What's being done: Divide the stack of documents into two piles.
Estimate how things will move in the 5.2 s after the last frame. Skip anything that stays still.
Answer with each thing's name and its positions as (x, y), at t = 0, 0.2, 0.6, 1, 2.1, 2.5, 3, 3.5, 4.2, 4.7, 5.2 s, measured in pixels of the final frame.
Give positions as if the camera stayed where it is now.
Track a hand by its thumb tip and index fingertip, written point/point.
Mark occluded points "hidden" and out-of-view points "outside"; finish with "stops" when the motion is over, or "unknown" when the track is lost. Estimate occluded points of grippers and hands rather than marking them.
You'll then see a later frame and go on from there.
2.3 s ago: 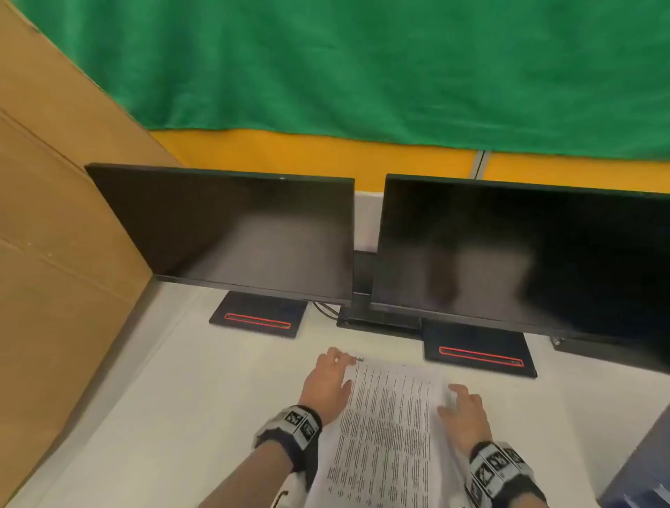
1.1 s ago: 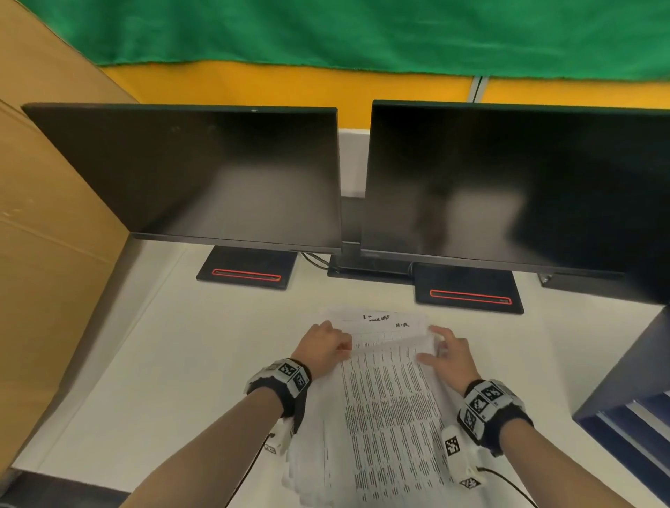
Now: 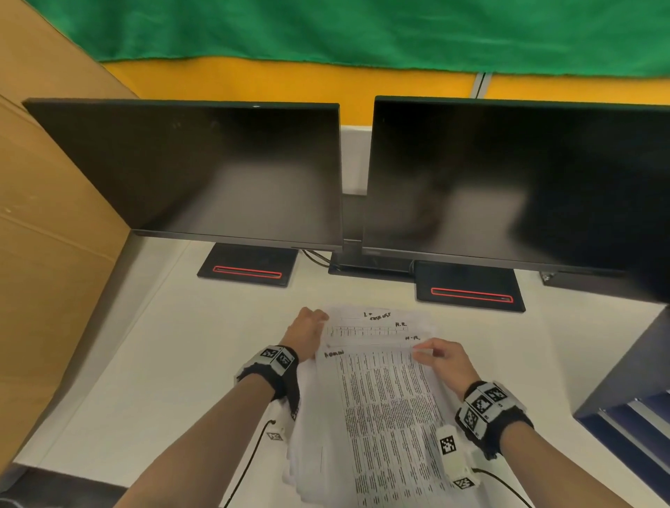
sheaf of printed documents: (382, 427) (384, 426) (386, 424) (382, 425) (384, 421) (380, 419) (384, 416) (394, 412) (395, 407) (383, 411) (383, 408)
printed sheet with handwritten heading: hidden hidden hidden hidden hidden hidden (374, 318) (266, 251) (388, 411) (379, 423) (379, 420)
left hand: (324, 325)/(328, 321) (330, 330)/(327, 322) (332, 336)/(333, 334) (319, 322)/(322, 330) (329, 317)/(333, 310) (334, 335)/(338, 331) (342, 312)/(340, 312) (192, 183)/(207, 178) (334, 342)/(343, 337) (334, 317)/(341, 316) (358, 328)/(355, 331)
right hand: (411, 354)/(410, 352) (411, 355)/(409, 351) (411, 351)/(409, 342) (406, 357)/(413, 361) (415, 354)/(414, 349) (412, 355)/(410, 348) (415, 349)/(413, 345) (419, 344)/(416, 343) (427, 332)/(412, 343) (420, 365)/(414, 359) (412, 356)/(408, 347)

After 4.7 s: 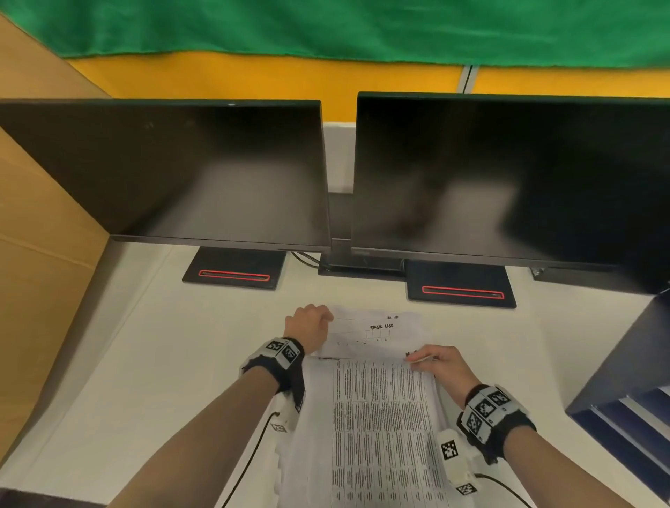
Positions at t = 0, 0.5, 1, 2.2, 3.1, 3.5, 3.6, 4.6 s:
printed sheet with handwritten heading: hidden hidden hidden hidden (362, 317) (361, 310) (347, 293) (352, 410)
left hand: (324, 320)/(331, 319) (349, 331)/(346, 333) (345, 331)/(341, 331) (348, 337)/(345, 337) (335, 304)/(331, 305) (326, 278)/(325, 279) (294, 243)/(296, 246) (291, 321)/(297, 322)
right hand: (412, 366)/(405, 361) (404, 358)/(400, 349) (400, 353)/(395, 348) (404, 354)/(401, 350) (405, 350)/(402, 345) (400, 346)/(398, 345) (400, 347)/(397, 345) (404, 324)/(393, 330)

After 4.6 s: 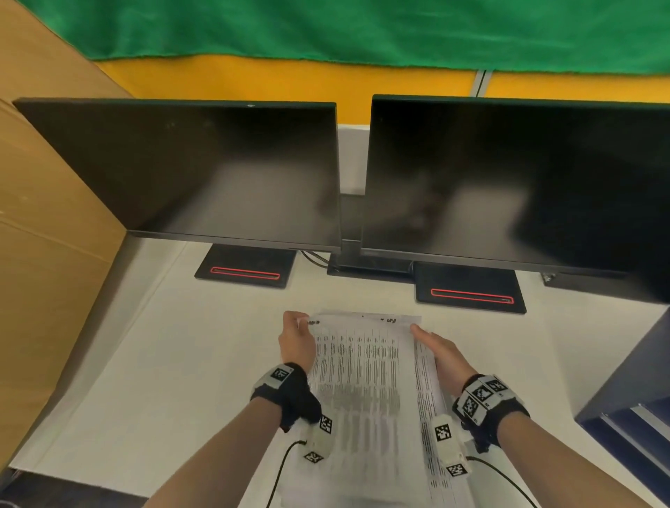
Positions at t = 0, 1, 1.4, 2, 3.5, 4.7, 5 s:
sheaf of printed documents: (385, 417) (373, 431) (372, 433) (375, 432) (370, 436) stops
printed sheet with handwritten heading: (358, 408) (373, 431) (372, 433) (375, 432) (370, 436) stops
left hand: (300, 319)/(305, 320) (339, 326)/(339, 324) (348, 318)/(348, 309) (348, 345)/(345, 348) (333, 347)/(330, 360) (329, 342)/(328, 341) (328, 361)/(333, 364)
right hand: (413, 324)/(401, 331) (408, 362)/(405, 354) (408, 360)/(404, 354) (414, 356)/(411, 351) (410, 364)/(407, 360) stops

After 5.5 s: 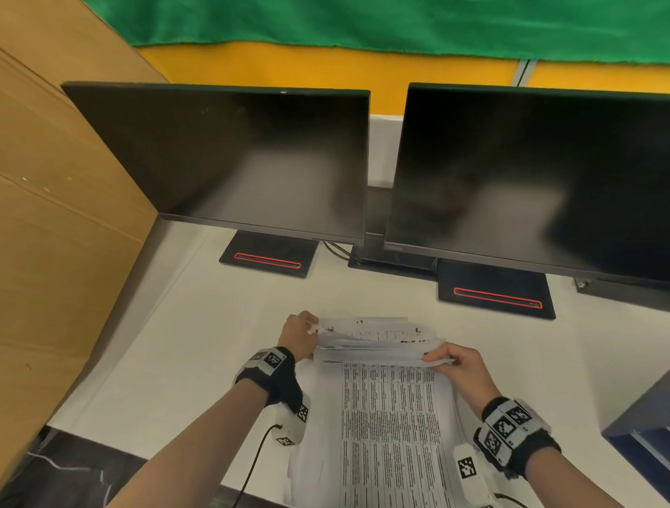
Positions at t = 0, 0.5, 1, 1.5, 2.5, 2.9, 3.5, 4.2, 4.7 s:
sheaf of printed documents: (384, 429) (383, 429) (383, 426) (398, 437) (375, 431) (372, 431) (370, 427) (375, 424) (375, 428)
printed sheet with handwritten heading: (384, 429) (383, 429) (383, 426) (398, 437) hidden hidden hidden hidden hidden
printed sheet with handwritten heading: hidden (368, 327) (334, 295) (322, 336) (375, 431) (372, 431) (370, 427) (375, 425) (375, 428)
left hand: (311, 335)/(316, 324) (314, 324)/(324, 321) (305, 253)/(311, 247) (276, 262)/(278, 252) (303, 318)/(304, 313) (316, 323)/(319, 321) (341, 324)/(352, 334) (340, 344)/(343, 346) (310, 336)/(315, 332)
right hand: (425, 366)/(425, 360) (428, 364)/(427, 358) (422, 355)/(419, 347) (423, 348)/(416, 344) (424, 372)/(419, 364) (423, 368)/(420, 359) (415, 362)/(411, 354) (427, 368)/(423, 360) (429, 371)/(423, 364)

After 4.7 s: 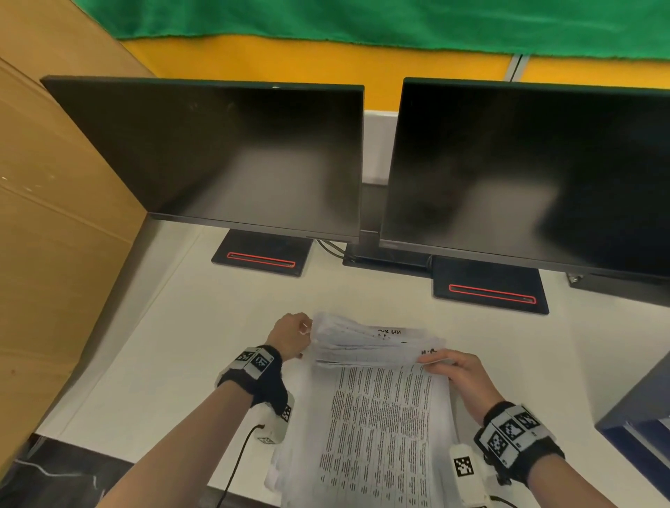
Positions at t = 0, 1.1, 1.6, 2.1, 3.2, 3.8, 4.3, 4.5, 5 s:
sheaf of printed documents: (373, 427) (370, 431) (370, 425) (372, 424) (374, 419) (377, 413) (373, 408) (366, 420) (380, 411)
printed sheet with handwritten heading: hidden (369, 330) (365, 324) (367, 316) (281, 274) (367, 410) (373, 408) (366, 420) (380, 411)
left hand: (306, 335)/(311, 332) (337, 336)/(348, 358) (329, 327)/(339, 307) (313, 299)/(313, 302) (213, 184)/(214, 186) (335, 320)/(331, 320) (326, 303)/(324, 310) (344, 289)/(351, 280) (359, 296)/(352, 293)
right hand: (425, 369)/(419, 362) (421, 366)/(417, 357) (422, 365)/(417, 358) (425, 360)/(418, 353) (418, 349)/(410, 345) (421, 347)/(412, 343) (410, 357)/(406, 347) (415, 370)/(412, 361) (431, 370)/(426, 362)

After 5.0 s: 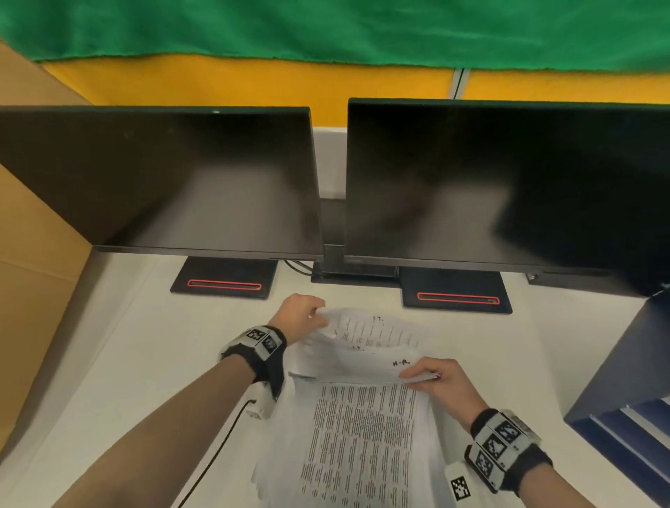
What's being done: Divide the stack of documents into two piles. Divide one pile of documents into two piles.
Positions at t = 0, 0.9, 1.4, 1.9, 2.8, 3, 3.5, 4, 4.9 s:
sheaf of printed documents: (358, 435) (370, 323) (348, 271) (352, 260) (169, 393) (154, 396) (119, 399) stops
left hand: (328, 316)/(321, 313) (308, 274)/(321, 272) (302, 257)/(290, 245) (309, 263)/(309, 257) (113, 399)/(106, 394) (152, 375)/(124, 352) (188, 397)/(179, 363) (300, 340)/(307, 340) (303, 348)/(306, 347)
right hand: (406, 385)/(400, 378) (421, 276)/(414, 264) (384, 248)/(387, 241) (386, 271)/(391, 253) (380, 371)/(376, 343) (386, 372)/(393, 334) (399, 366)/(410, 359) (409, 364)/(411, 364) (396, 378)/(397, 377)

